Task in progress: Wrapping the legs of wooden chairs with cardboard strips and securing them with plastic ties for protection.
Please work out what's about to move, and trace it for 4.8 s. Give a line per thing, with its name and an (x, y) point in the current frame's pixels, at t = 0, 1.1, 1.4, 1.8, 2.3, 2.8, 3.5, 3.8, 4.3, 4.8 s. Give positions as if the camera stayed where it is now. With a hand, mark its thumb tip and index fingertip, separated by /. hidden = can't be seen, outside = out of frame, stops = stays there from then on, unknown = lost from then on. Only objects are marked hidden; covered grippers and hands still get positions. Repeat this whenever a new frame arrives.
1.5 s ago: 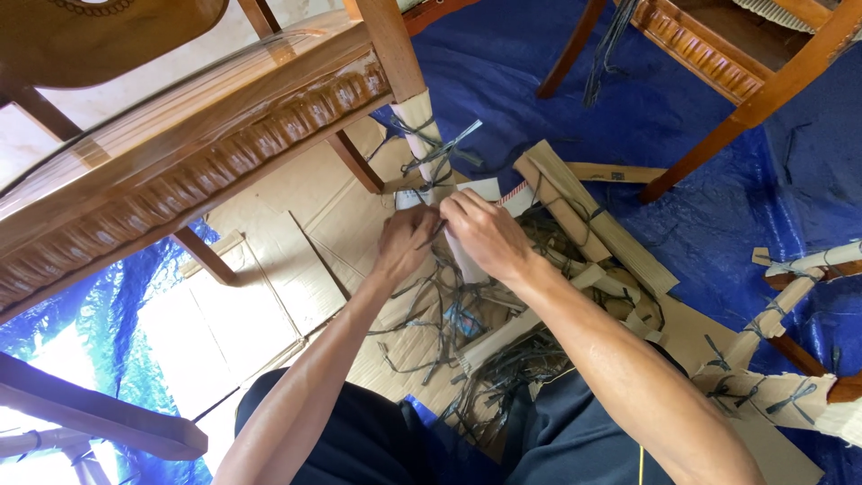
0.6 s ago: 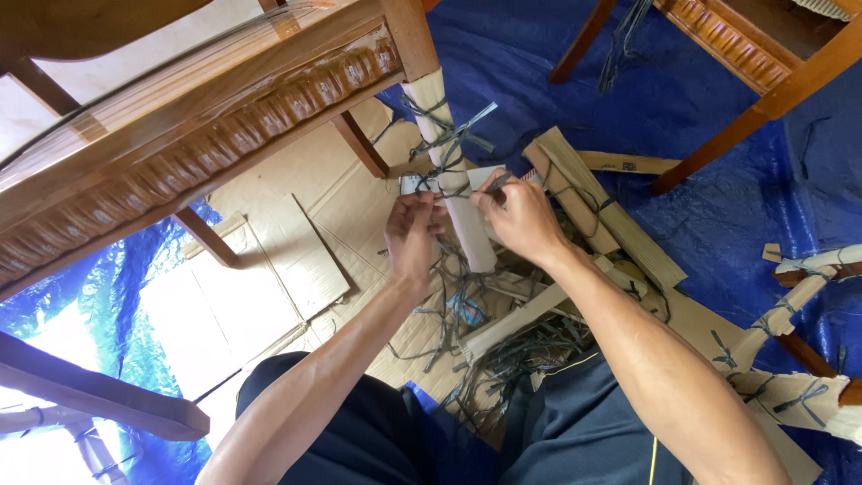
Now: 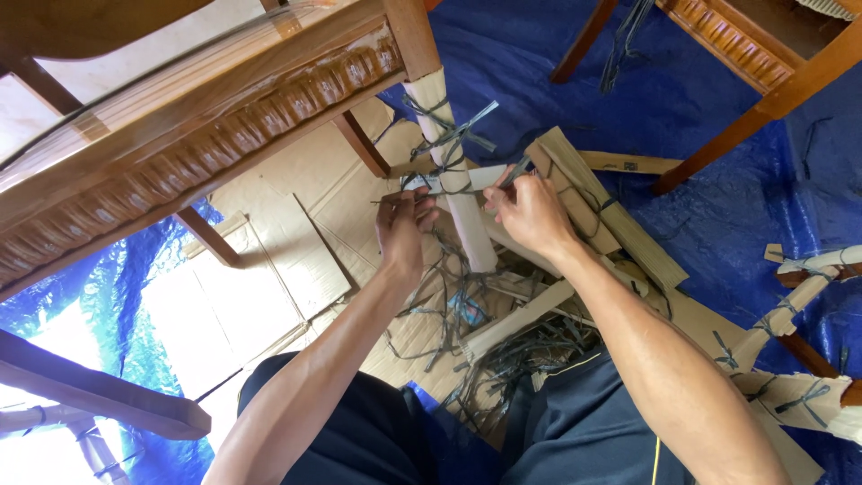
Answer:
dark plastic tie: (455, 193) (457, 195) (449, 204) (448, 202) (446, 196) (444, 196) (438, 192) (441, 198) (447, 196) (452, 194)
left hand: (406, 193)/(413, 192) (429, 198)/(423, 216) (447, 212)/(441, 209) (450, 211)/(452, 199) (439, 205)/(441, 195) (441, 218)/(440, 211) (417, 181)/(423, 189) (420, 191)/(432, 182) (444, 207)/(446, 192) (446, 195)/(447, 199)
right hand: (488, 190)/(491, 195) (483, 199)/(489, 203) (456, 209)/(465, 203) (449, 207)/(460, 198) (454, 204)/(455, 194) (453, 199)/(455, 195) (453, 202)/(450, 199) (454, 209)/(452, 203) (458, 203)/(455, 194) (460, 189)/(464, 183)

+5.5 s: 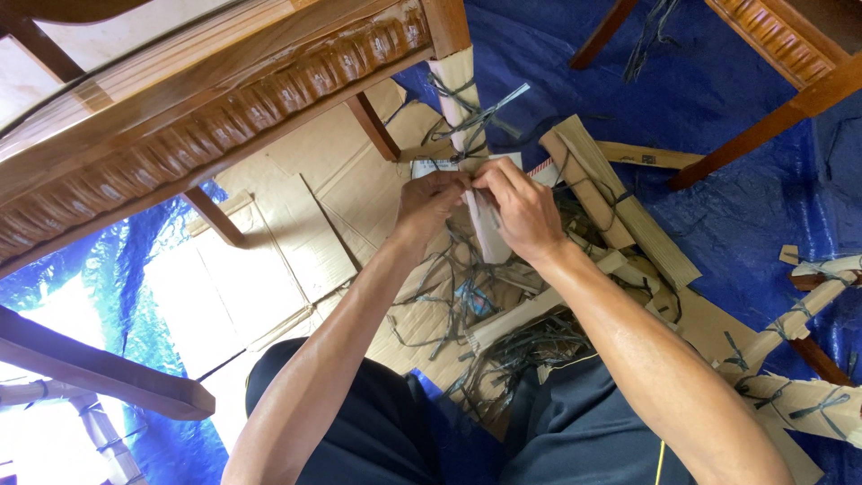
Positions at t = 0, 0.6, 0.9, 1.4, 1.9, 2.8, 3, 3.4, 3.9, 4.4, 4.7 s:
dark plastic tie: (469, 181) (470, 179) (473, 181) (481, 181) (477, 184) (484, 162) stops
left hand: (461, 185)/(469, 183) (441, 175)/(447, 175) (441, 172)/(446, 170) (444, 204)/(449, 197) (462, 279)/(461, 277) (494, 288)/(500, 283) (484, 281)/(488, 271) (502, 385)/(498, 377) (513, 379)/(506, 375) (506, 391)/(504, 399) (494, 358)/(483, 359)
right hand: (477, 190)/(480, 180) (491, 183)/(496, 182) (496, 186)/(500, 184) (514, 211)/(519, 190) (522, 215)/(528, 207) (525, 271)/(513, 266) (502, 287)/(494, 286) (504, 223)/(500, 240) (514, 199)/(495, 206) (598, 309)/(595, 318) (561, 344)/(563, 349)

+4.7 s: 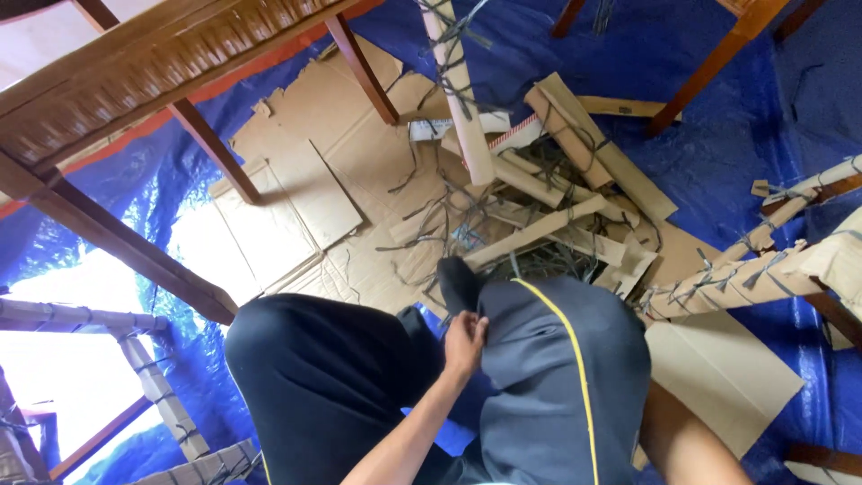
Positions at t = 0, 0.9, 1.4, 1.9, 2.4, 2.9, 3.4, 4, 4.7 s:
curled brown cardboard strip: (568, 137) (568, 137) (568, 137) (545, 177) (517, 187) (513, 207) (484, 267) (448, 256) (376, 215)
flat cardboard strip with black stamp: (621, 106) (621, 106) (621, 106) (621, 106) (601, 112) (561, 97) (536, 165) (454, 219) hidden
wide corrugated cardboard strip: (571, 108) (571, 108) (571, 108) (548, 139) (525, 162) stops
narrow rolled cardboard strip: (519, 175) (519, 175) (519, 175) (498, 174) (453, 194) (435, 208) stops
left hand: (487, 320)/(478, 324) (501, 385)/(497, 375) (494, 213)/(491, 199) (493, 202)/(491, 190) (490, 206)/(483, 197) (524, 220)/(502, 211) (477, 245)/(483, 241) (444, 275)/(448, 265) (395, 225)/(390, 221)
right hand: (547, 300)/(550, 306) (526, 212)/(527, 213) (537, 189)/(541, 190) (556, 193)/(556, 192) (580, 149)/(588, 132) (548, 147)/(554, 143) (531, 195)/(531, 192) (442, 240)/(442, 237) (478, 223)/(481, 205)

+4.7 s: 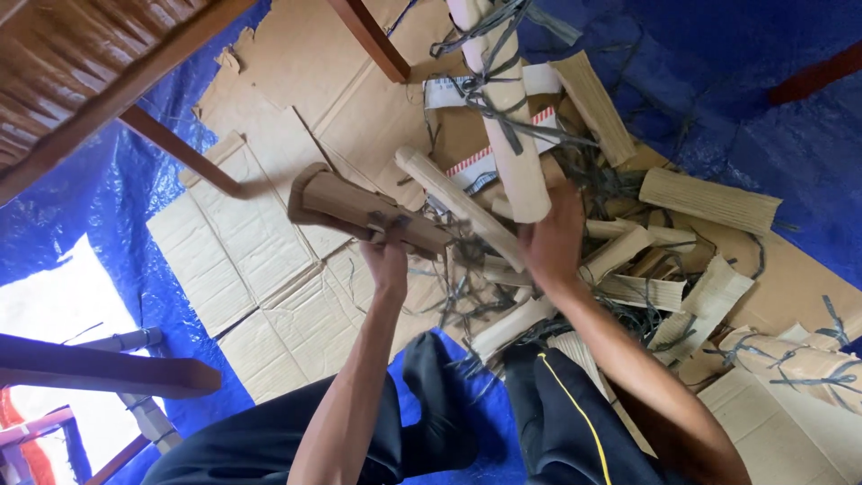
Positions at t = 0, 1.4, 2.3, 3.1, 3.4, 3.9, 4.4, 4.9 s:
curled brown cardboard strip: (369, 216) (294, 205) (394, 208) (391, 220) (382, 225) (327, 236) (280, 290) (320, 279)
narrow rolled cardboard strip: (461, 207) (461, 207) (436, 188) (395, 212) hidden hidden hidden hidden
pale folded corrugated strip: (626, 290) (626, 290) (626, 290) (585, 290) (637, 285) (762, 312) (481, 280) (330, 288)
thin folded cardboard strip: (626, 233) (626, 233) (626, 233) (626, 233) (626, 233) (626, 233) (626, 233) (645, 239)
left hand: (397, 226)/(390, 219) (310, 206)/(313, 205) (392, 212)/(389, 197) (403, 216)/(402, 218) (391, 223)/(390, 225) (344, 243)/(343, 240) (289, 290)/(292, 287) (330, 284)/(331, 284)
right hand: (520, 222)/(526, 194) (579, 222)/(624, 210) (481, 270)/(481, 263) (522, 321)/(519, 309) (583, 271)/(580, 263) (741, 271)/(762, 265) (506, 262)/(501, 262) (587, 231)/(589, 215)

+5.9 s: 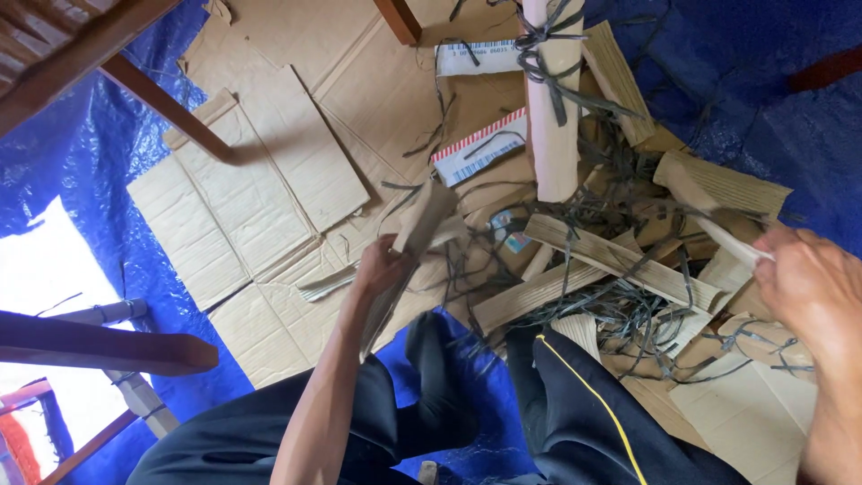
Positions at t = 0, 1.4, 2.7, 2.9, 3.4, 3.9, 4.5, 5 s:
curled brown cardboard strip: (401, 263) (438, 253) (442, 215) (408, 217) (474, 230) (482, 241) (344, 210) (381, 199)
thin folded cardboard strip: (721, 232) (373, 251) stops
creased corrugated cardboard strip: (620, 261) (620, 261) (560, 276) (512, 252) (476, 219) (488, 230) hidden hidden
left hand: (410, 257)/(403, 243) (439, 239)/(433, 233) (461, 226)/(443, 211) (427, 222)/(420, 213) (469, 247)/(446, 225) (474, 236)/(467, 230) (364, 199)/(353, 188) (394, 199)/(388, 194)
right hand: (765, 261)/(766, 243) (601, 170)/(603, 160) (539, 273)/(532, 260) (523, 256)/(518, 248) (502, 240)/(499, 222) (512, 246)/(514, 218) (606, 259)/(601, 249) (577, 284)/(578, 271)

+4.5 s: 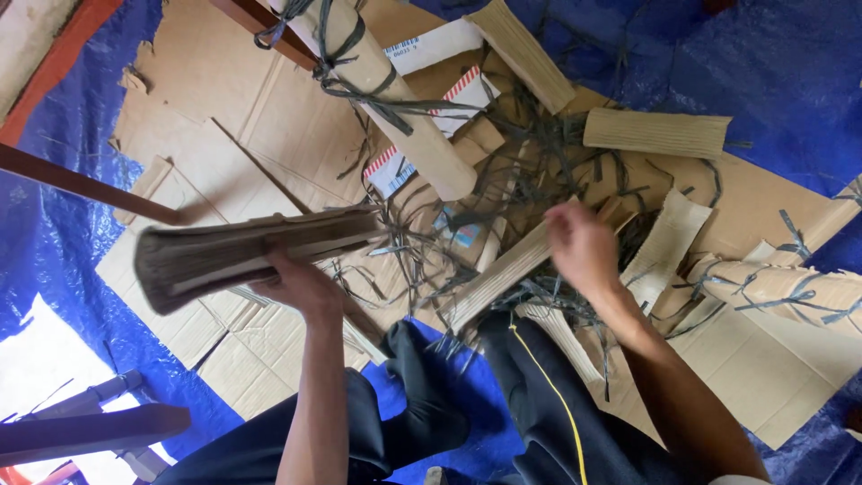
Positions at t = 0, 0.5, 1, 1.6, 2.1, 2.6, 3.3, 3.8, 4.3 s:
curled brown cardboard strip: (259, 253) (298, 229) (309, 234) (330, 259) (304, 258) (310, 258) (284, 283) (301, 263) (317, 240)
long curved corrugated strip: (512, 267) (504, 264) (408, 290) (328, 258) (311, 255) (322, 251) (265, 277) (282, 253) (302, 230)
short brown cardboard piece: (599, 233) (599, 233) (599, 233) (599, 233) (577, 211) (556, 190) (502, 182) stops
flat cardboard strip with blue label: (465, 218) (465, 218) (465, 218) (465, 218) (465, 218) (465, 218) (444, 218) (404, 194) (382, 185)
left hand: (275, 237)/(263, 229) (309, 227)/(306, 222) (327, 236)/(317, 233) (340, 284)/(344, 262) (318, 253)/(319, 256) (327, 254)/(323, 258) (300, 275)/(299, 276) (303, 251)/(303, 249) (321, 226)/(306, 219)
right hand: (550, 228)/(544, 218) (517, 264)/(512, 253) (443, 288)/(440, 284) (380, 271)/(396, 256) (564, 230)/(585, 218) (587, 183)/(592, 169) (444, 187)/(438, 168) (473, 215)/(469, 205) (457, 225)/(457, 218)

